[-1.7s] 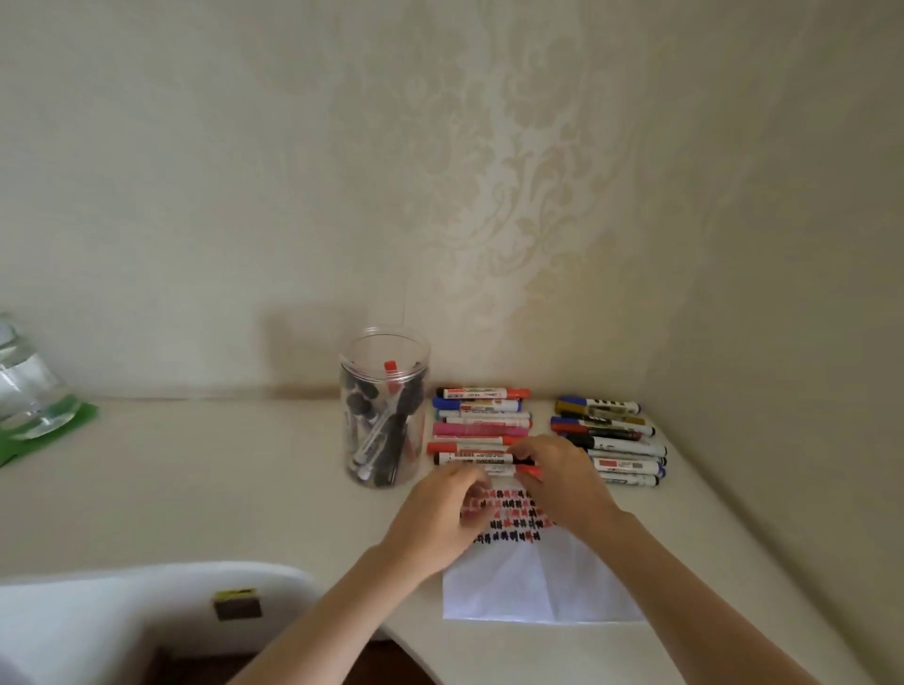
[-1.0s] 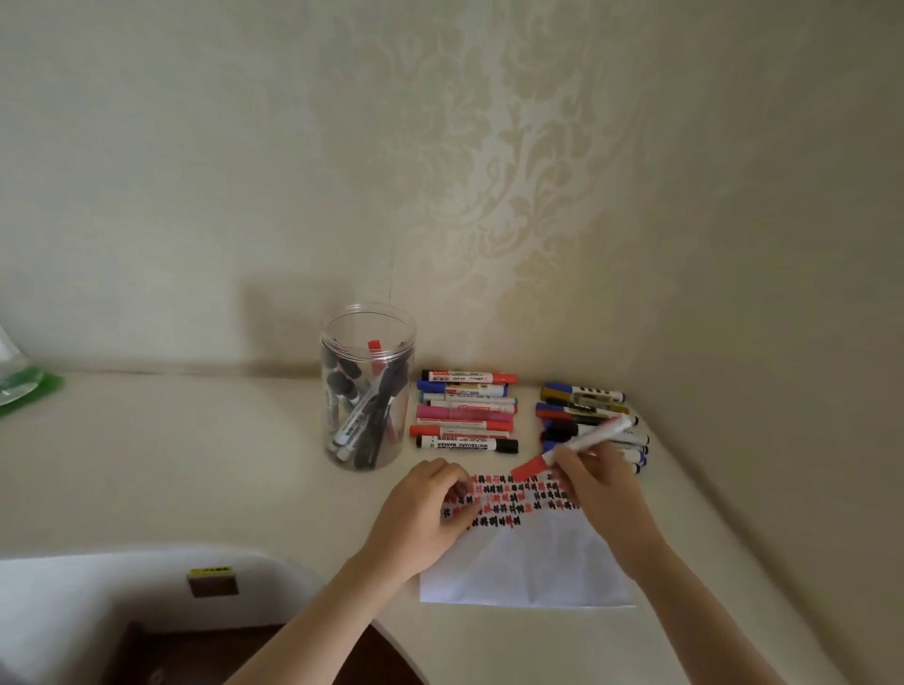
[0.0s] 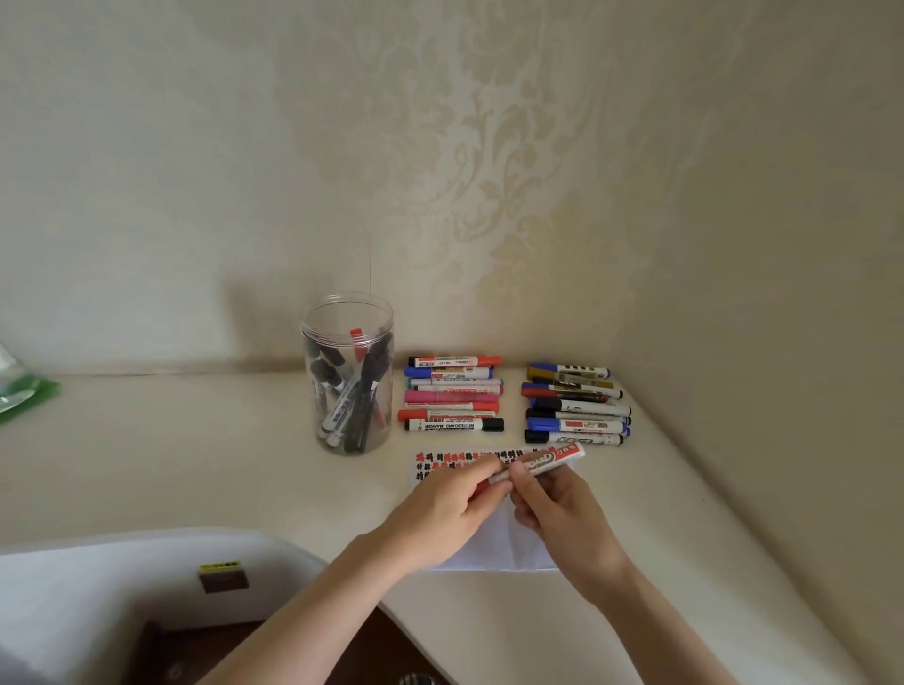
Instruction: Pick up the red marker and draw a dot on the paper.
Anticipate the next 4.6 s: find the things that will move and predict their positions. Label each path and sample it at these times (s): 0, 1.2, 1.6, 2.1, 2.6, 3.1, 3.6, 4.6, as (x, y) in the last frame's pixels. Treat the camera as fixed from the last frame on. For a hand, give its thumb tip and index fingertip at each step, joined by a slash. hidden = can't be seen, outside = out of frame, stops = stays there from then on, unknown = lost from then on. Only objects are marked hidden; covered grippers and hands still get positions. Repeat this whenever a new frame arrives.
red-capped white marker: (535, 465) (473, 456) (538, 486) (550, 460) (559, 438) (564, 461) stops
left hand: (512, 484)/(515, 490) (452, 412)/(477, 431) (472, 434)/(483, 438) (478, 460)/(471, 452) (489, 492)/(483, 478) (510, 513)/(495, 471) stops
right hand: (510, 462)/(502, 484) (469, 460)/(467, 490) (542, 484)/(527, 503) (547, 447)/(550, 446) (544, 426)/(538, 428) (526, 468)/(528, 477) stops

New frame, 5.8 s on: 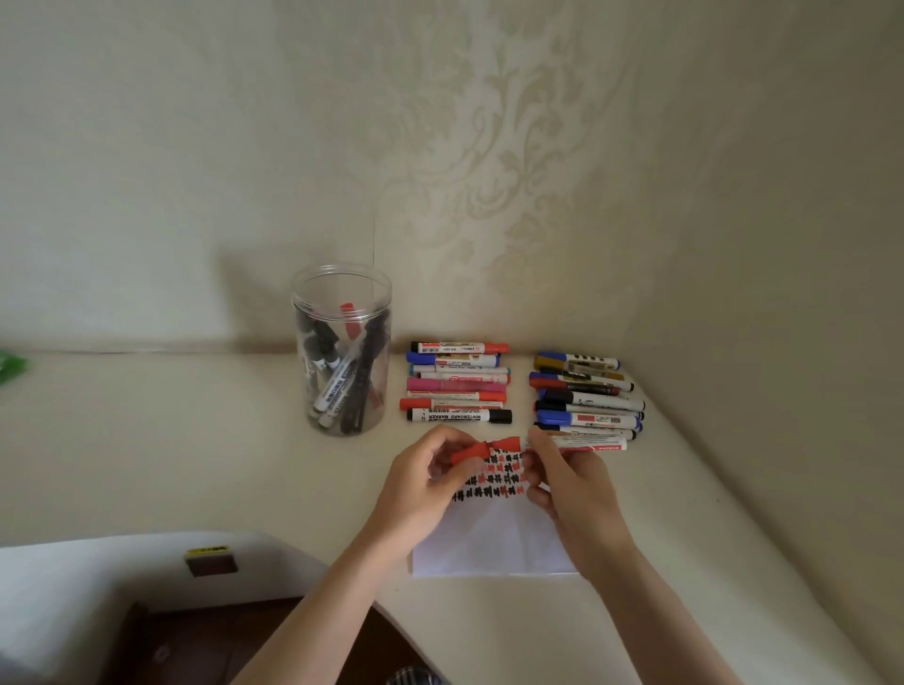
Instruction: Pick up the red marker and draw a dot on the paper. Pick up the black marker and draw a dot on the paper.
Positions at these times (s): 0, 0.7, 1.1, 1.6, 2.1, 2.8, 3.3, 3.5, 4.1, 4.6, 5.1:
red-capped white marker: (561, 443) (524, 442) (485, 418) (373, 364) (322, 228) (338, 324) (348, 381) stops
black-capped white marker: (459, 415) (459, 415) (459, 415) (459, 415) (459, 415) (457, 417) (544, 354) (577, 445) (542, 457) (496, 467) (563, 454)
left hand: (482, 462)/(478, 448) (478, 455)/(479, 443) (460, 414)/(452, 382) (366, 340)/(333, 292) (305, 203)/(257, 166) (440, 342)/(438, 345) (496, 477)/(497, 471) (500, 482)/(494, 468) (502, 481)/(497, 477) (476, 414)/(488, 426) (502, 437)/(511, 448)
right hand: (529, 431)/(522, 454) (491, 434)/(487, 462) (509, 438)/(504, 444) (387, 407)/(389, 405) (460, 420)/(453, 423) (469, 414)/(466, 391) (526, 375)/(536, 379) (549, 446)/(550, 455) (512, 456)/(518, 498) (513, 485)/(503, 503) (581, 472)/(566, 503)

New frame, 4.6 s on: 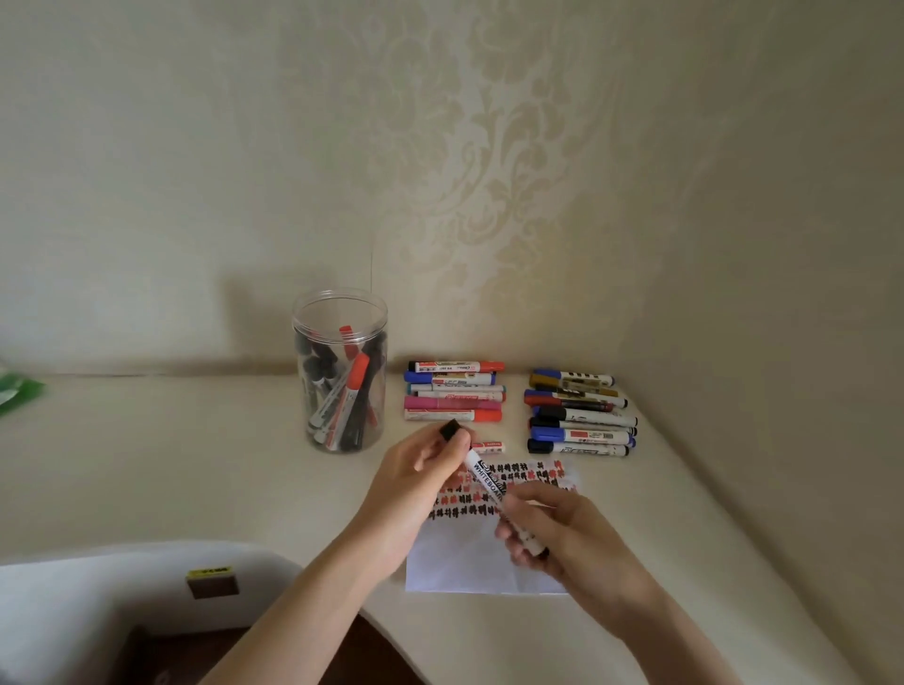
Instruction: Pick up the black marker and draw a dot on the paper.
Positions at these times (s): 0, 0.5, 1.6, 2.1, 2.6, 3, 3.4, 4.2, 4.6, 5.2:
black-capped white marker: (489, 483) (555, 471) (596, 477) (580, 463) (577, 470) (576, 470) (577, 471) (605, 469) (562, 471) (515, 472)
left hand: (466, 430)/(478, 442) (492, 452)/(501, 463) (525, 531)/(528, 517) (525, 553)/(536, 525) (513, 552)/(531, 520) (512, 555)/(530, 521) (512, 555)/(530, 520) (488, 515)/(487, 473) (471, 490)/(477, 474) (461, 478)/(467, 467)
right hand: (502, 499)/(493, 517) (571, 486)/(556, 518) (555, 471)/(550, 477) (539, 485)/(545, 491) (538, 487)/(542, 495) (537, 488)/(544, 498) (538, 487)/(544, 496) (562, 469)/(560, 481) (529, 461)/(520, 484) (486, 462)/(488, 498)

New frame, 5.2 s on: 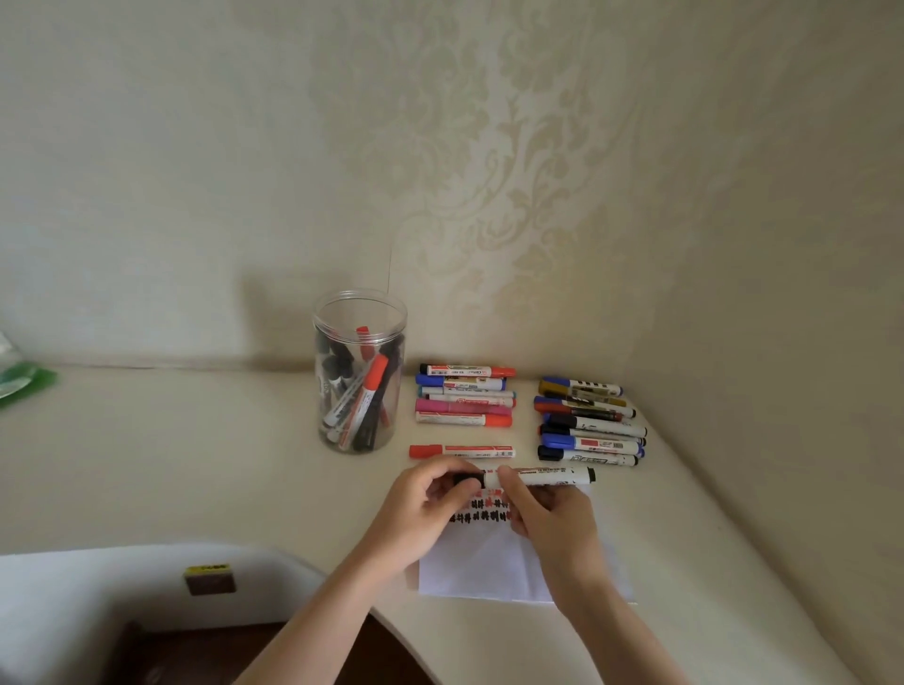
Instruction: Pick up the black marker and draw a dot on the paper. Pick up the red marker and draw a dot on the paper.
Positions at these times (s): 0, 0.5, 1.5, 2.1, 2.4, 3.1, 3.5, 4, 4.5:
black-capped white marker: (531, 477) (514, 450) (358, 299) hidden hidden hidden hidden hidden hidden
slim red-capped white marker: (462, 452) (462, 452) (462, 452) (462, 452) (480, 456) (554, 474) (647, 488) (612, 493) (602, 493)
left hand: (475, 482)/(481, 472) (467, 455)/(467, 428) (367, 279)/(364, 251) (456, 363)/(458, 365) (463, 460)/(465, 419) (528, 489)/(521, 491) (533, 539)/(520, 473) (541, 538)/(530, 492) (541, 537)/(529, 493)
right hand: (502, 467)/(502, 503) (537, 437)/(530, 453) (490, 442)/(487, 435) (481, 446)/(484, 422) (491, 456)/(490, 450) (535, 462)/(533, 498) (616, 475)/(605, 477) (569, 486)/(567, 506) (556, 496)/(560, 509)

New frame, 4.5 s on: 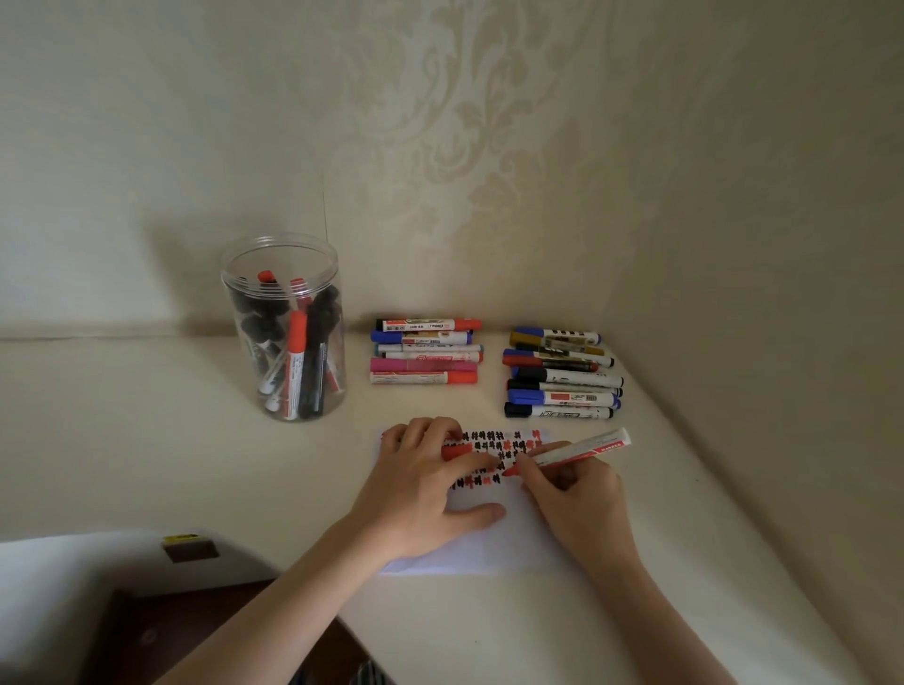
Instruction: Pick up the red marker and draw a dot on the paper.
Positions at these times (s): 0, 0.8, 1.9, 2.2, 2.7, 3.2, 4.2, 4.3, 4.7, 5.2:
slim red-capped white marker: (569, 452) (570, 451) (581, 436) (570, 425) (514, 424) (489, 410) (541, 393) (572, 369) (554, 362) (559, 365)
red-capped white marker with red label: (424, 377) (424, 377) (424, 377) (424, 377) (424, 377) (424, 377) (424, 377) (424, 377) (424, 377) (446, 385)
left hand: (501, 502)/(492, 455) (500, 502)/(492, 455) (458, 459)/(459, 440) (453, 448)/(458, 427) (452, 443)/(458, 428) (438, 430)/(449, 423) (427, 428)/(434, 392) (413, 423)/(421, 392) (412, 397)/(415, 359) (440, 388)/(434, 383)
right hand: (520, 457)/(524, 471) (519, 459)/(530, 472) (538, 433)/(537, 439) (523, 423)/(524, 427) (477, 424)/(476, 423) (468, 397)/(476, 426) (548, 397)/(550, 384) (584, 375)/(586, 363) (571, 359)/(562, 346) (508, 402)/(505, 366)

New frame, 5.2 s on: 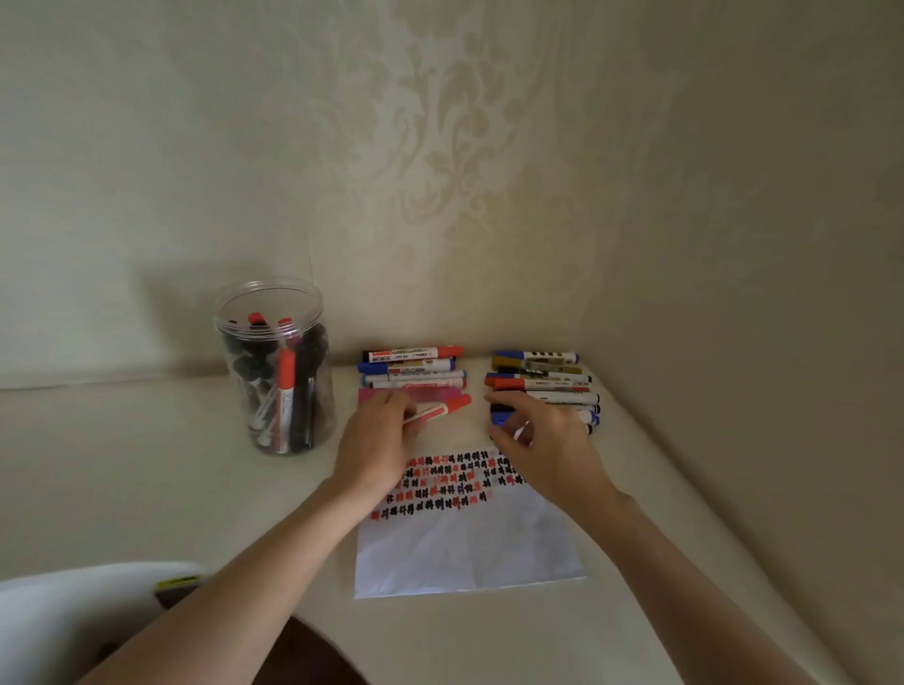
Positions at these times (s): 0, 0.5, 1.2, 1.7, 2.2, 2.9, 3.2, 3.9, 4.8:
red-capped white marker with red label: (431, 411) (535, 439) (495, 470) (583, 460) (541, 458) (535, 455) (534, 455) (535, 455) (517, 459)
left hand: (425, 414)/(420, 410) (454, 433)/(464, 434) (471, 494)/(469, 496) (486, 528)/(483, 474) (480, 521)/(475, 464) (481, 523)/(473, 467) (482, 522)/(472, 468) (480, 524)/(473, 468) (413, 503)/(412, 480)
right hand: (489, 424)/(485, 390) (504, 438)/(504, 444) (477, 461)/(477, 503) (531, 461)/(534, 463) (503, 464)/(499, 476) (494, 471)/(507, 495) (492, 473)/(506, 498) (498, 470)/(509, 493) (480, 457)/(474, 478)

